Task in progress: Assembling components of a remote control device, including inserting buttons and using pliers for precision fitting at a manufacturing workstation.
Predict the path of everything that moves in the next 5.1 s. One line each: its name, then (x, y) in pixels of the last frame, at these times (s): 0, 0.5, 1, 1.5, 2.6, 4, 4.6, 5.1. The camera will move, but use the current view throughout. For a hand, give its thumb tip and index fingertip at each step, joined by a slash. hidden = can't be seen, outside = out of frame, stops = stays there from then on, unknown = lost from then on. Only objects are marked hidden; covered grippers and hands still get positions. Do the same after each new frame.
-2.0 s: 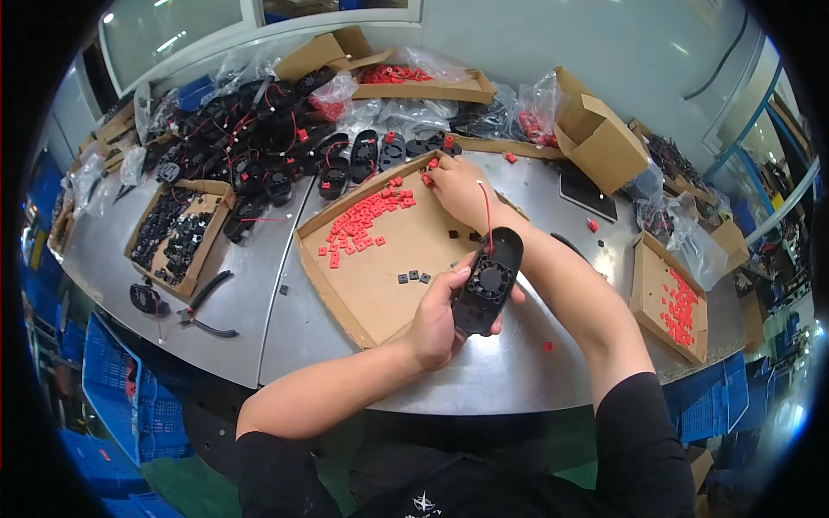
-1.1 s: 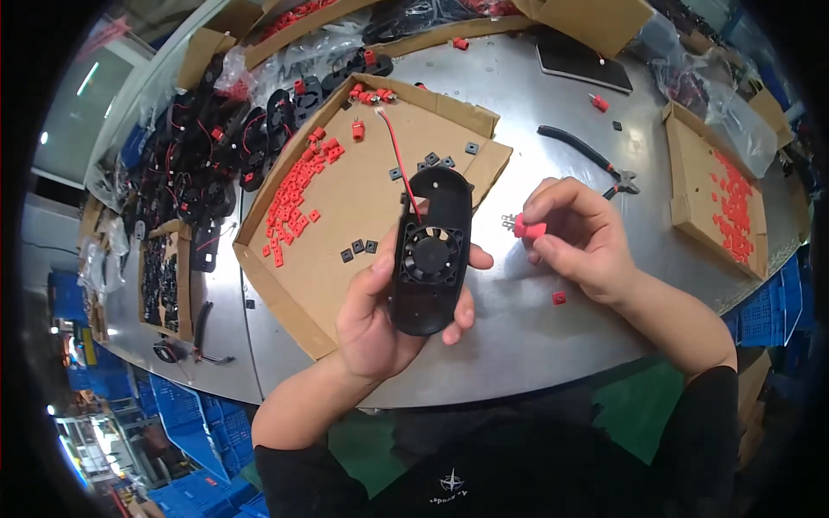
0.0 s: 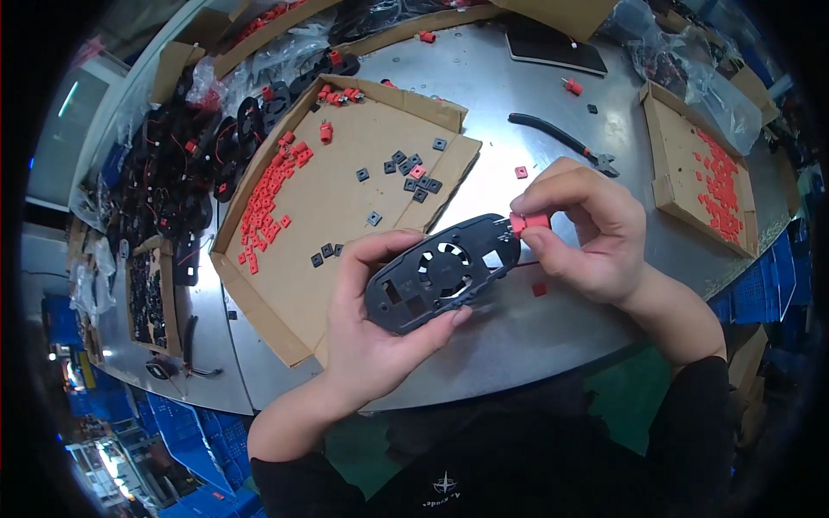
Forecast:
black oval fan housing with red wire: (443, 272) (421, 274) (431, 343) (445, 340) (453, 358) hidden (472, 323) (487, 328)
red push-button switch with metal pins: (528, 224) (495, 250) (479, 287) (469, 310) (457, 329) hidden (477, 330) (485, 336)
left hand: (461, 320)/(410, 237) (451, 318)/(395, 225) (387, 264)/(439, 220) (408, 260)/(458, 231) (435, 280)/(473, 259) (478, 359)/(491, 298) (479, 351)/(491, 270) (487, 353)/(478, 305)
right hand: (528, 245)/(518, 206) (506, 266)/(495, 241) (491, 303)/(478, 277) (477, 326)/(470, 298) (457, 342)/(468, 321) (520, 278)/(515, 267) (529, 251)/(497, 233) (510, 273)/(482, 234)

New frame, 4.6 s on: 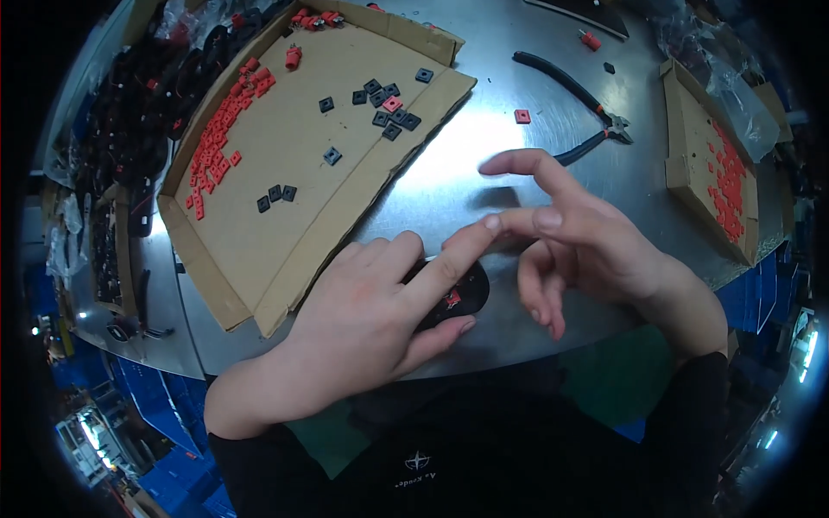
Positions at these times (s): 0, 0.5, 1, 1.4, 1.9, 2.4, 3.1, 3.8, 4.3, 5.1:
black oval fan housing with red wire: (447, 290) (464, 298) (448, 285) (448, 283) (451, 281) (457, 280) (459, 273) (467, 262) (475, 261) (469, 265)
small red square clip: hidden hidden (552, 228) (538, 232) (513, 238) (471, 291) (459, 290) (464, 279) (465, 278) hidden
black-handled cutting pliers: (589, 122) (589, 122) (589, 122) (589, 122) (589, 122) (589, 122) (589, 122) (580, 75) (646, 157) (502, 315)
left hand: (453, 324)/(477, 227) (462, 328)/(456, 269) (455, 318)/(472, 230) (453, 314)/(473, 231) (457, 313)/(470, 224) (461, 318)/(476, 220) (466, 315)/(471, 215) (476, 294)/(463, 211) (478, 293)/(464, 210) (471, 302)/(457, 219)
right hand: (532, 208)/(488, 183) (507, 235)/(468, 182) (562, 206)/(549, 167) (563, 238)/(552, 217) (539, 253)/(536, 237) (497, 306)/(482, 291) (510, 313)/(486, 294) (567, 74)/(569, 47) (673, 105)/(634, 70) (669, 486)/(516, 74)

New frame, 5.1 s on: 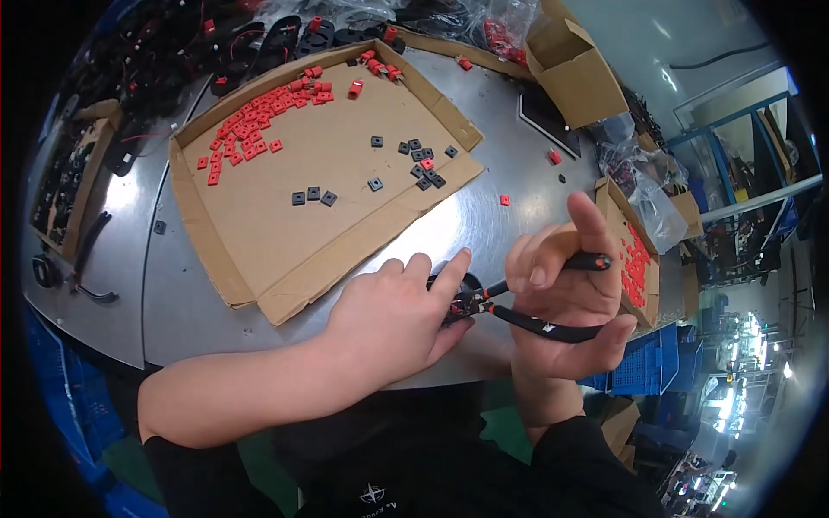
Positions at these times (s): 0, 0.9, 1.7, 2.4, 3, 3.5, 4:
black oval fan housing with red wire: (460, 295) (459, 299) (451, 318) (475, 298) (466, 289) (466, 288) (470, 294)
black-handled cutting pliers: (525, 303) (524, 307) (559, 336) (560, 293) (546, 341) (558, 310) (545, 301)
left hand: (456, 325)/(457, 260) (457, 323)/(438, 269) (444, 327)/(453, 267) (456, 332)/(455, 265) (454, 325)/(439, 273) stops
right hand: (650, 325)/(566, 181) (656, 332)/(500, 288) (677, 311)/(524, 371) (678, 330)/(558, 270) (614, 417)/(539, 342) (660, 348)/(572, 296) (665, 326)/(547, 289)

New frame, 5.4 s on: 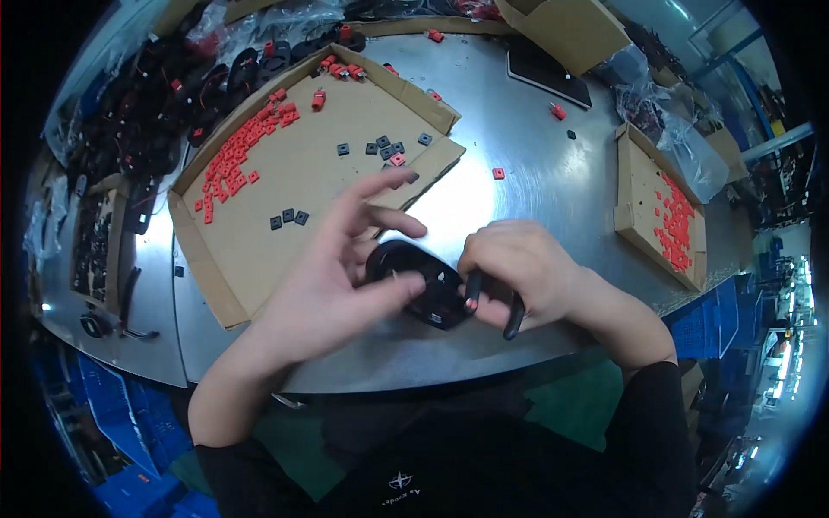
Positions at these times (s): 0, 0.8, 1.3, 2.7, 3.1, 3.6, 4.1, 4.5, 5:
black oval fan housing with red wire: (418, 282) (427, 335) (429, 342) (463, 328) (449, 331) (473, 322) (480, 316) (478, 322) (475, 330)
small red square clip: hidden (413, 362) (417, 343) (461, 316) (463, 314) (465, 313) (462, 317) (465, 317) (467, 322)
black-handled cutting pliers: (492, 295) (473, 267) (493, 305) (520, 300) (518, 314) (534, 352) (529, 385) (541, 338) (532, 334)
left hand: (411, 283)/(408, 180) (434, 273)/(420, 189) (364, 263)/(370, 235) (465, 348)/(451, 304) (472, 344)/(463, 296) (475, 339)/(446, 303) (471, 338)/(441, 305) (472, 345)/(448, 303) (479, 346)/(446, 310)
right hand: (468, 304)/(467, 281) (469, 278)/(456, 231) (459, 333)/(420, 316) (596, 377)/(523, 284) (614, 398)/(487, 318) (619, 427)/(543, 340) (551, 504)/(552, 393) (627, 439)/(564, 320) (626, 403)/(543, 322)

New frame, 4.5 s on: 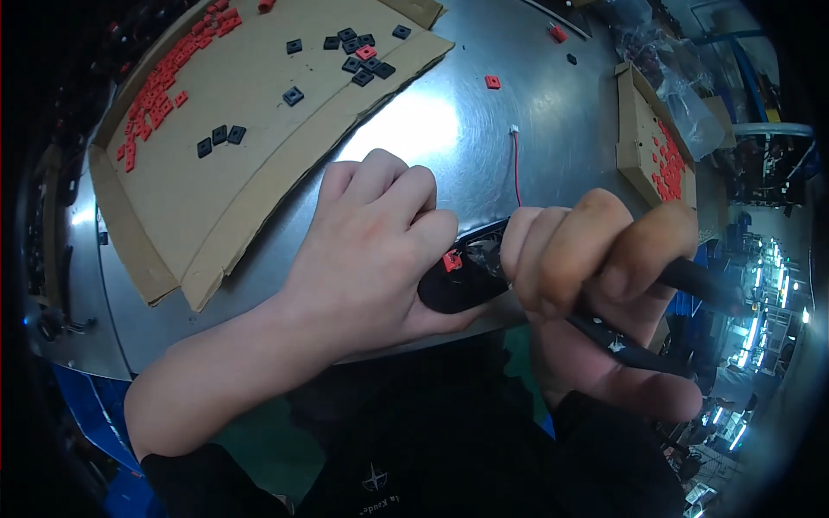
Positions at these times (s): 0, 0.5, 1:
black oval fan housing with red wire: (469, 268) (465, 279) (460, 253)
black-handled cutting pliers: (596, 300) (576, 292) (558, 245)
left hand: (461, 297)/(429, 244) (470, 299)/(427, 254) (444, 281)/(414, 250)
right hand: (703, 436)/(634, 275) (698, 389)/(596, 276) (707, 263)/(610, 210)

